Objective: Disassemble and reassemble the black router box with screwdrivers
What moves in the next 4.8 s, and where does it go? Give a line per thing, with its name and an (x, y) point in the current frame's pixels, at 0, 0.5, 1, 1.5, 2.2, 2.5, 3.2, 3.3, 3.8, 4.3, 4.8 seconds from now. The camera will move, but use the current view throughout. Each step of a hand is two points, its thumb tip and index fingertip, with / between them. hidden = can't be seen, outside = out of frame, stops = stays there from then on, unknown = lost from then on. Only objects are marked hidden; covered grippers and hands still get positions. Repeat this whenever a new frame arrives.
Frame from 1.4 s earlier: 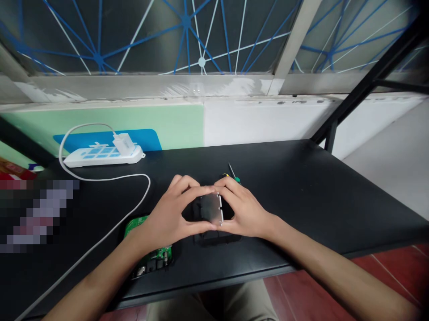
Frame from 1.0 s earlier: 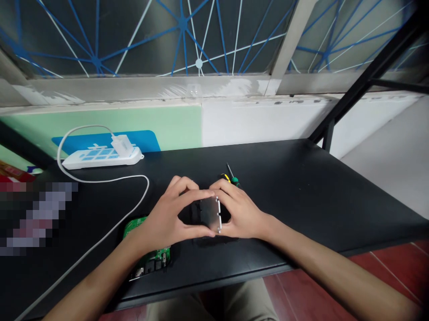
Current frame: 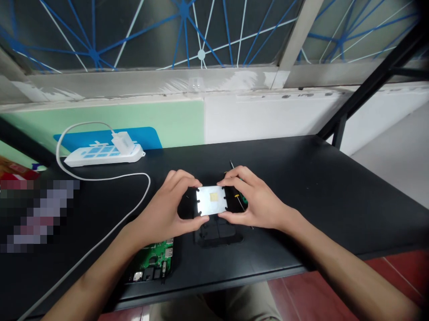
silver metal plate with yellow pad: (212, 200) (214, 213) (215, 215) stops
yellow and black screwdriver: (236, 196) (236, 196) (236, 196) (236, 196) (235, 187) (237, 180) (251, 168) (248, 169) (232, 180) (240, 175) (240, 174)
left hand: (204, 213)/(203, 190) (203, 228)/(202, 210) (209, 229)/(206, 210) (210, 231)/(206, 210) (210, 231)/(207, 210) (209, 232)/(206, 210) (209, 225)/(206, 208) (204, 206)/(204, 196) (192, 188)/(197, 187) (193, 193)/(201, 195) (194, 201)/(203, 206)
right hand: (221, 214)/(219, 186) (223, 229)/(221, 203) (226, 231)/(224, 206) (228, 186)/(227, 180) (226, 187)/(222, 179) (231, 181)/(227, 175) (250, 171)/(270, 155) (246, 173)/(269, 158) (230, 187)/(244, 172) (242, 173)/(255, 159) (245, 165)/(248, 154)

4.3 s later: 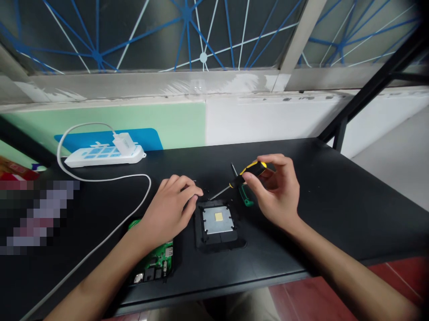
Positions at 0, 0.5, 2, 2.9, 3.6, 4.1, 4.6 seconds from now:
left hand: (194, 195)/(202, 197) (195, 203)/(203, 209) (211, 211)/(226, 209) stops
right hand: (244, 175)/(257, 161) (246, 167)/(249, 156) (251, 163)/(254, 152) stops

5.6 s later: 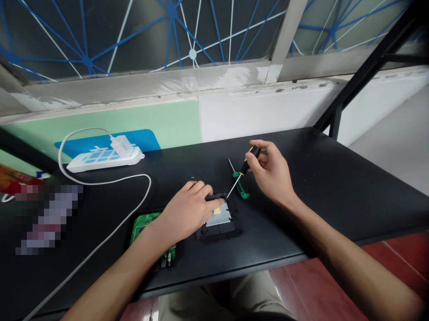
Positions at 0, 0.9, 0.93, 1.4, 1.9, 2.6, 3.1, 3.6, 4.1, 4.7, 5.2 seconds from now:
yellow and black screwdriver: (245, 167) (245, 167) (246, 167) (246, 167) (244, 167) (223, 179) (236, 179) (234, 177) (234, 171) (240, 182) (237, 175)
right hand: (248, 155)/(249, 143) (247, 154)/(249, 143) (247, 155)/(249, 143) (248, 155)/(249, 144) (246, 156)/(247, 142) (226, 186)/(216, 159) (228, 177)/(231, 158) (229, 182)/(235, 156) (231, 180)/(236, 148) (227, 188)/(231, 162) (241, 178)/(237, 148)

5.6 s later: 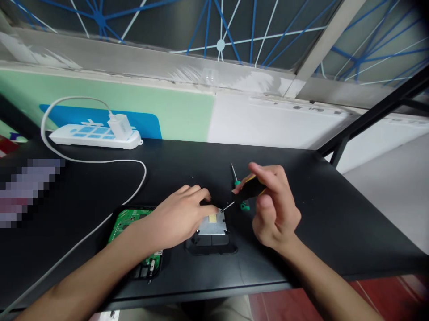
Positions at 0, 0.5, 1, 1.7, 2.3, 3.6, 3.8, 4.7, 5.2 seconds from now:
yellow and black screwdriver: (247, 191) (251, 197) (250, 194) (246, 189) (244, 187) (244, 189) (254, 183) (237, 177) (264, 186)
left hand: (200, 213)/(216, 216) (200, 213)/(220, 216) (198, 213)/(220, 216) (199, 213)/(221, 216) (203, 215)/(218, 211) (205, 253)/(210, 207) (209, 252)/(212, 205) (195, 197)/(200, 193) (199, 196)/(205, 191)
right hand: (255, 199)/(256, 165) (236, 198)/(248, 173) (235, 199)/(250, 169) (252, 194)/(258, 161) (238, 192)/(249, 163) (238, 195)/(248, 168) (253, 187)/(274, 160) (238, 184)/(244, 167) (278, 178)/(283, 164)

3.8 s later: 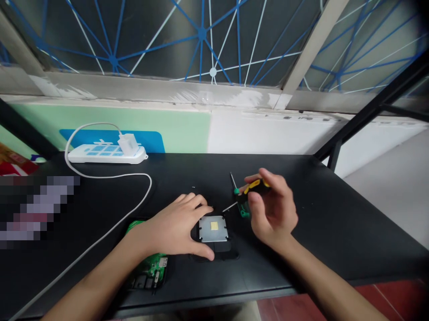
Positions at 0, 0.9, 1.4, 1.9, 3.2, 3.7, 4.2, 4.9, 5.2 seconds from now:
yellow and black screwdriver: (248, 190) (234, 185) (260, 193) (256, 203) (256, 206) (252, 209) (244, 225) stops
left hand: (213, 259)/(214, 213) (198, 206)/(202, 202) (201, 205)/(207, 199) (211, 217)/(216, 216) (205, 236)/(216, 244) (206, 225)/(218, 222) (199, 263)/(211, 209) (195, 262)/(210, 208) (195, 263)/(211, 209)
right hand: (249, 194)/(262, 169) (236, 191)/(239, 176) (272, 184)/(276, 171) (267, 190)/(266, 180) (266, 193)/(266, 182) (256, 210)/(260, 187) (247, 234)/(238, 210) (246, 226)/(236, 196) (235, 229)/(236, 211)

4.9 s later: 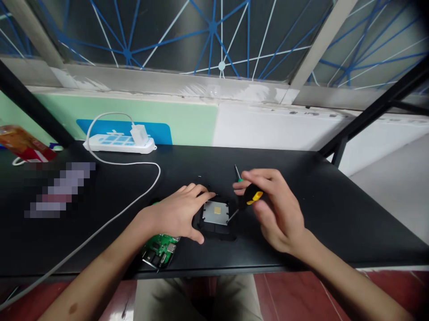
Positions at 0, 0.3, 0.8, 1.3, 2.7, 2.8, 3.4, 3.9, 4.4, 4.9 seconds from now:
yellow and black screwdriver: (249, 197) (249, 200) (250, 199) (252, 203) (247, 197) (252, 203) (250, 182) (255, 192) (250, 190) (251, 191)
left hand: (201, 241)/(215, 195) (201, 242)/(216, 196) (202, 241)/(215, 196) (202, 241)/(215, 196) (206, 242)/(217, 194) (207, 243)/(217, 194) (216, 239)/(220, 194) (219, 236)/(218, 195) (220, 241)/(219, 192) (220, 240)/(221, 190)
right hand: (249, 204)/(243, 176) (240, 208)/(242, 188) (240, 208)/(248, 181) (241, 206)/(255, 181) (233, 207)/(246, 181) (243, 207)/(243, 182) (246, 193)/(251, 160) (252, 191)/(253, 173) (246, 188)/(248, 175) (242, 195)/(251, 174)

